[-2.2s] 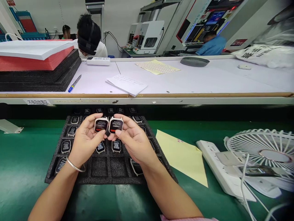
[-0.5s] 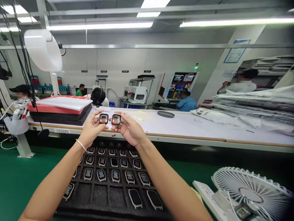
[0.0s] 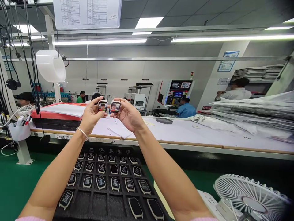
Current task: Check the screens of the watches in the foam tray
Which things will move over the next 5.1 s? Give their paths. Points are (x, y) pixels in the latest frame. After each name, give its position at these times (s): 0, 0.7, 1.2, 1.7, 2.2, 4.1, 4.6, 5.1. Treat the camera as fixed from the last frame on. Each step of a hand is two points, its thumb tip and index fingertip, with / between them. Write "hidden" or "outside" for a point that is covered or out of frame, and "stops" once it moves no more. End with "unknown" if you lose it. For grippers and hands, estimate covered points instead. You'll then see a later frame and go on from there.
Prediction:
square silver smartwatch: (102, 106) (104, 106) (105, 107) (105, 110) (106, 113) (93, 160) (93, 179) (89, 180)
square silver smartwatch: (115, 107) (116, 107) (117, 107) (117, 110) (118, 112) (121, 165) (108, 181) (101, 181)
left hand: (107, 112)/(103, 97) (109, 112)/(105, 97) (109, 113)/(105, 98) (109, 113)/(105, 102) (108, 114)/(106, 106) (90, 160)/(93, 155) (98, 177)/(96, 172) (91, 191)/(90, 172)
right hand: (120, 101)/(116, 100) (116, 112)/(115, 99) (119, 115)/(117, 100) (119, 112)/(116, 103) (117, 114)/(116, 107) (121, 162)/(116, 160) (107, 175)/(106, 173) (100, 190)/(99, 170)

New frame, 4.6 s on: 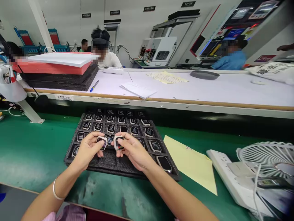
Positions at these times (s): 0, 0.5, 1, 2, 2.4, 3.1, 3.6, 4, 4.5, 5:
square silver smartwatch: (102, 143) (98, 143) (96, 153) (94, 155) stops
square silver smartwatch: (119, 143) (111, 143) (111, 156) stops
square silver smartwatch: (146, 161) (146, 161) (146, 161) (146, 161) (146, 161) (150, 160) (115, 128) (113, 123) (109, 123) (110, 123)
square silver smartwatch: (164, 163) (164, 163) (164, 163) (164, 163) (164, 163) (145, 144) (128, 127) (124, 123) stops
left hand: (107, 141)/(104, 135) (100, 152)/(98, 134) (94, 158)/(97, 146) (146, 161)/(138, 156) (152, 169)/(140, 159) (155, 168)/(151, 158) (126, 133)/(123, 121) (120, 128)/(119, 116) (116, 127)/(116, 117) (116, 127)/(115, 117)
right hand: (118, 139)/(116, 136) (110, 152)/(108, 133) (113, 161)/(108, 149) (171, 159)/(172, 160) (166, 161)/(167, 159) unknown

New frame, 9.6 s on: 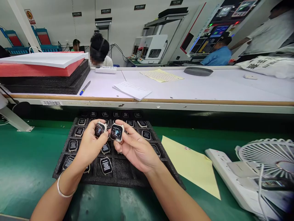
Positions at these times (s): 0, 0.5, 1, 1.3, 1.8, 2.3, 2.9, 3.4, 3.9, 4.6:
square silver smartwatch: (100, 130) (100, 130) (101, 130) (101, 130) (101, 130) (105, 128) (109, 130) (110, 131) (109, 131) (111, 134)
square silver smartwatch: (117, 133) (117, 133) (117, 133) (117, 133) (117, 133) (123, 128) (123, 130) (124, 132) (123, 132) (126, 133)
left hand: (108, 132)/(105, 123) (110, 132)/(106, 123) (110, 131)/(106, 122) (110, 131)/(107, 123) (111, 131)/(107, 122) (107, 124)/(106, 119) (111, 131)/(109, 121) (111, 133)/(110, 124) (112, 133)/(110, 123) (110, 133)/(112, 126)
right hand: (122, 133)/(117, 122) (122, 133)/(117, 123) (122, 133)/(116, 122) (122, 133)/(116, 123) (122, 133)/(116, 122) (126, 124)/(121, 120) (123, 132)/(120, 122) (122, 131)/(119, 123) (120, 137)/(119, 122) (124, 131)/(121, 124)

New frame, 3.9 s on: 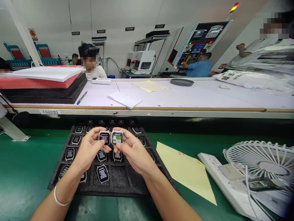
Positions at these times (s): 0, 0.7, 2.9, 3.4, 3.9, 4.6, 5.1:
square silver smartwatch: (105, 138) (106, 141) (100, 133) (99, 135) (101, 134) stops
square silver smartwatch: (118, 138) (120, 139) hidden (142, 158) (116, 140) (119, 135) (117, 136)
left hand: (107, 139)/(106, 130) (106, 139)/(107, 133) (101, 134)/(100, 123) (105, 144)/(103, 124) unknown
right hand: (115, 143)/(113, 129) (117, 137)/(115, 131) unknown

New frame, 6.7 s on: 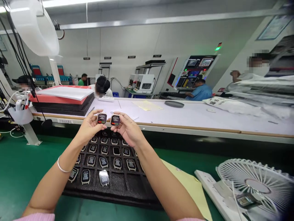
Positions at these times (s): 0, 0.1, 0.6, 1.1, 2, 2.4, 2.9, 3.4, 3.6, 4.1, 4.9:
square silver smartwatch: (102, 118) (100, 111) (98, 101) (102, 105) (99, 114) (90, 119) (82, 129) (88, 121) (91, 121) (94, 128) (89, 132)
square silver smartwatch: (115, 120) (114, 114) (111, 102) (113, 105) (111, 114) (109, 118) (107, 132) (101, 123) (104, 122) (104, 129) (98, 132)
left hand: (106, 125)/(103, 111) (105, 119)/(102, 104) (104, 108)/(100, 93) (100, 110)/(101, 96) (97, 119)/(100, 105) (89, 128)/(91, 108) (88, 145)/(85, 112) (95, 131)/(91, 109) (98, 127)/(94, 110) (99, 130)/(97, 119) (90, 132)/(90, 126)
right hand: (119, 115)/(114, 114) (116, 109)/(113, 107) (111, 109)/(110, 96) (114, 110)/(112, 98) (109, 119)/(108, 107) (112, 113)/(107, 111) (112, 128)/(105, 118) (102, 134)/(100, 114) (105, 131)/(102, 114) (106, 130)/(102, 122) (96, 132)/(95, 127)

